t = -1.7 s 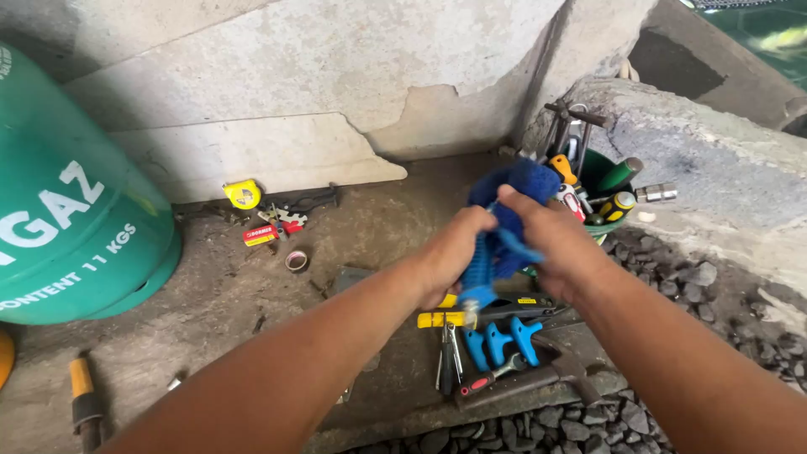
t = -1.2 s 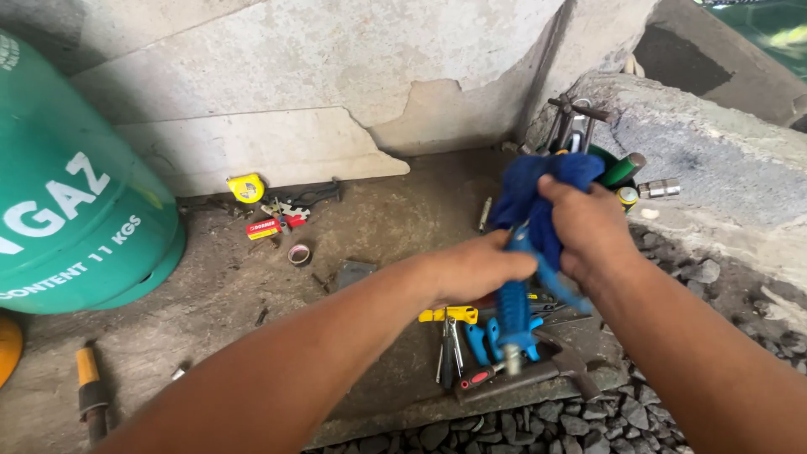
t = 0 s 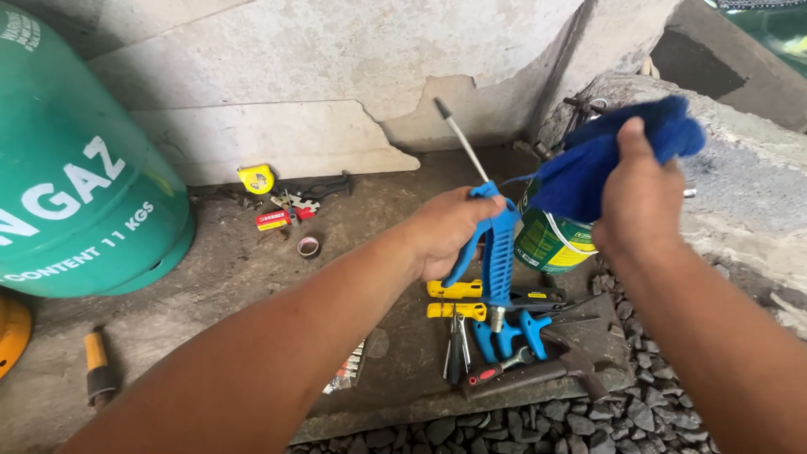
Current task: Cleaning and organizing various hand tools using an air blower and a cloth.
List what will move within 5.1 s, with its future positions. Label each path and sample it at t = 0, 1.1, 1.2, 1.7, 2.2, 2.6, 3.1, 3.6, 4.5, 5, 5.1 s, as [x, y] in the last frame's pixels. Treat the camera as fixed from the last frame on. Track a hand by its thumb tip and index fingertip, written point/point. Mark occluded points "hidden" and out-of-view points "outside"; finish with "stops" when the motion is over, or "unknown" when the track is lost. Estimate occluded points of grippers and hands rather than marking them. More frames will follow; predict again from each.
blue cloth: [598, 160] [537, 260] [543, 235] [495, 205] [501, 224] [490, 216] [480, 235] [548, 186] [463, 174] [452, 174] [445, 182]
blue air blow gun: [498, 242] [516, 246] [514, 241] [473, 178] [475, 178] [435, 165] [437, 166] [453, 177] [413, 176] [398, 136] [388, 136]
left hand: [506, 205]/[514, 211] [489, 178]/[503, 188] [492, 173]/[509, 189] [482, 190]/[499, 191] [447, 151]/[463, 163] [377, 135]/[398, 144] [381, 152]/[400, 160] [386, 136]/[401, 150] [391, 139]/[408, 165] [332, 75]/[352, 109] [327, 60]/[347, 116]
right hand: [639, 121]/[622, 125] [526, 182]/[531, 183] [569, 161]/[555, 181] [496, 197]/[507, 180] [503, 182]/[485, 188] [514, 209]/[483, 205] [476, 217]/[494, 212] [565, 195]/[548, 177] [478, 197]/[478, 151] [463, 122]/[449, 135] [452, 127]/[439, 144]

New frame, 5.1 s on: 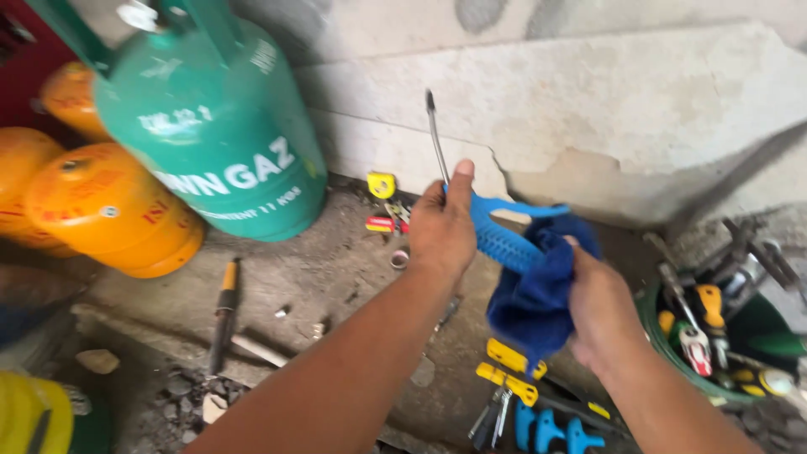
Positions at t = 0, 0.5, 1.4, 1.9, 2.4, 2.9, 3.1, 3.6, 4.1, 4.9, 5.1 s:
blue cloth: [540, 288] [537, 204] [493, 201] [549, 191] [542, 233] [530, 232] [552, 224] [601, 226] [653, 224] [630, 225] [631, 211]
blue air blow gun: [498, 233] [459, 274] [433, 330] [488, 300] [513, 272] [504, 270] [509, 308] [535, 308] [577, 316] [599, 332] [596, 310]
left hand: [467, 161]/[470, 198] [444, 184]/[426, 201] [476, 272]/[458, 248] [505, 260]/[507, 251] [516, 285]/[507, 274] [508, 264]/[499, 254] [511, 262]/[509, 262] [547, 262]/[552, 265] [585, 268]/[589, 272] [591, 268]/[588, 266] [602, 261]/[588, 259]
right hand: [567, 242]/[549, 248] [560, 171]/[555, 168] [499, 171]/[502, 173] [584, 167]/[561, 156] [563, 215]/[546, 217] [542, 222]/[535, 226] [562, 207]/[552, 207] [624, 207]/[616, 206] [666, 202]/[673, 199] [604, 228]/[599, 232] [640, 192]/[637, 196]

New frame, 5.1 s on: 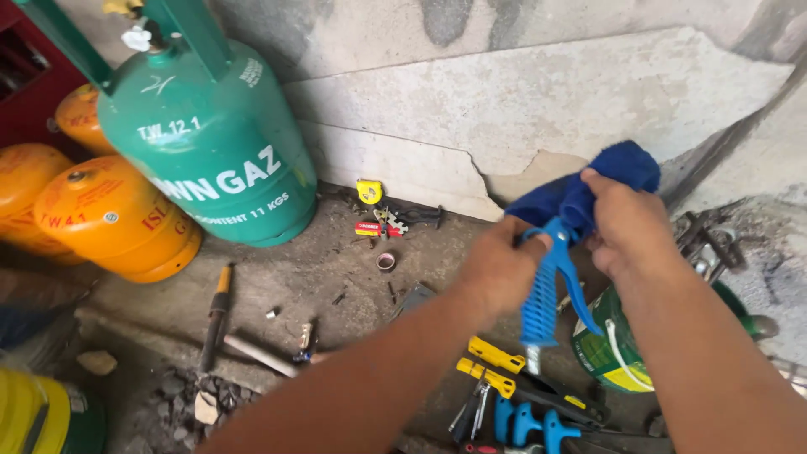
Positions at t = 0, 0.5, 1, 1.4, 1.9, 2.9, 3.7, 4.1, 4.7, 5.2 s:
blue cloth: [583, 192] [560, 164] [563, 239] [551, 310] [515, 323] [419, 252] [420, 243] [455, 248] [514, 281] [486, 291]
blue air blow gun: [545, 285] [504, 252] [495, 303] [471, 377] [486, 381] stops
flat silver multi-size wrench: [393, 221] [393, 221] [393, 221] [393, 221] [393, 221] [389, 212] [434, 225] [462, 233] [495, 247] hidden
left hand: [549, 238]/[540, 238] [513, 204]/[510, 207] [504, 262]/[508, 265] [489, 344]/[494, 340] [487, 367]/[495, 346] [392, 234]/[396, 224] [402, 213]/[405, 210] [449, 233]/[460, 237] [486, 204]/[492, 212] [507, 225]/[509, 228]
right hand: [589, 172]/[588, 177] [548, 166]/[552, 172] [542, 242]/[555, 244] [537, 303]/[563, 302] [503, 324]/[532, 332] [408, 257]/[425, 256] [401, 247]/[417, 246] [447, 242]/[464, 247] [512, 271]/[507, 273] [487, 275]/[488, 269]

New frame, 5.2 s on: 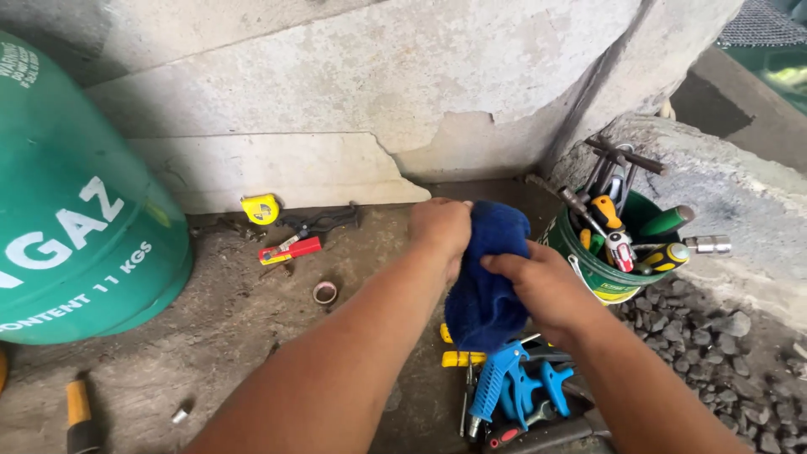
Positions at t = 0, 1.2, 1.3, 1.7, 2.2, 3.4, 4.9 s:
blue cloth: [487, 275] [514, 271] [520, 271] [559, 261] [595, 229] [624, 194] [603, 206]
flat silver multi-size wrench: hidden [500, 210] [506, 206] [513, 219] [571, 240] [577, 260] [582, 278]
left hand: [469, 202]/[468, 205] [489, 189]/[493, 199] [492, 184]/[496, 191] [504, 206]/[518, 220] [572, 229]/[578, 253] [576, 222]/[596, 250] [588, 262]/[584, 250]
right hand: [484, 258]/[476, 253] [519, 254]/[506, 254] [521, 252]/[509, 251] [564, 243]/[558, 244] [572, 199]/[573, 227] [597, 196]/[596, 209] [578, 217]/[572, 227]

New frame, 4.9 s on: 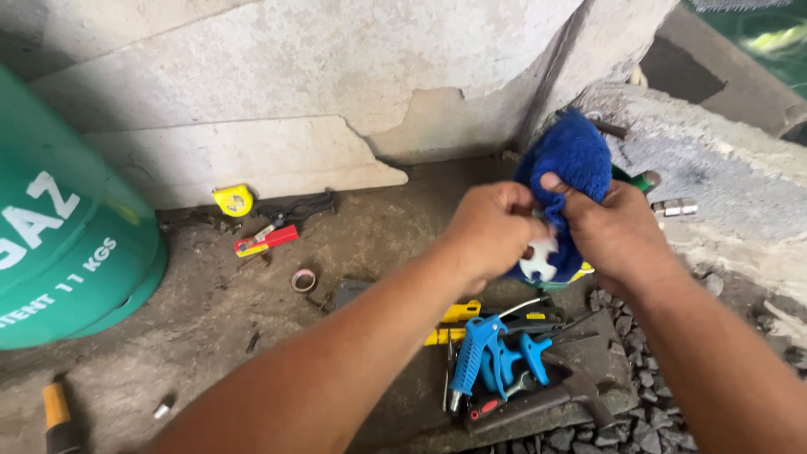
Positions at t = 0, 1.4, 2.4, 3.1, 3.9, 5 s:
blue cloth: [565, 174] [592, 176] [574, 208] [552, 194] [588, 166] [599, 169]
flat silver multi-size wrench: [541, 246] [545, 217] [519, 199] [527, 244] [556, 233] [559, 231]
left hand: [553, 232]/[549, 220] [552, 223]/[539, 207] [511, 179]/[522, 198] [532, 231]/[539, 218] [567, 224]/[567, 219] [559, 236]/[555, 235]
right hand: [540, 187]/[537, 197] [600, 151]/[568, 163] [551, 220]/[544, 217] [548, 181]/[534, 183] [575, 156]/[581, 155] [582, 165]/[585, 163]

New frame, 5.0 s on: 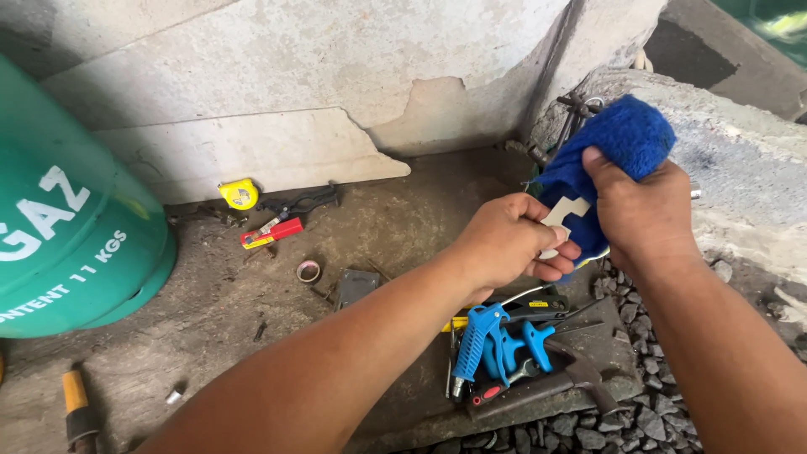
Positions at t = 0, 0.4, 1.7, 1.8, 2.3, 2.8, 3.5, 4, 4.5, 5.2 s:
blue cloth: [603, 161] [596, 161] [587, 177] [614, 178] [690, 203] [623, 214] [498, 271] [411, 262] [354, 233] [368, 231]
flat silver multi-size wrench: [560, 223] [545, 221] [563, 233] [577, 230] [548, 237] [540, 338] [526, 375] [526, 375] hidden hidden
left hand: [562, 230]/[558, 228] [548, 226]/[545, 223] [571, 239]/[566, 238] [578, 246]/[571, 242] [534, 268]/[535, 264] [536, 344]/[520, 315] [463, 311]/[450, 300] [367, 297]/[359, 294] [330, 243]/[327, 238] [334, 234]/[322, 203]
right hand: [585, 157]/[588, 156] [580, 161]/[584, 146] [571, 180]/[568, 184] [596, 171]/[594, 177] [712, 181]/[708, 170] [617, 201]/[620, 196] [487, 273]/[496, 263] [399, 267]/[409, 260] [340, 236]/[363, 234] [354, 235]/[372, 230]

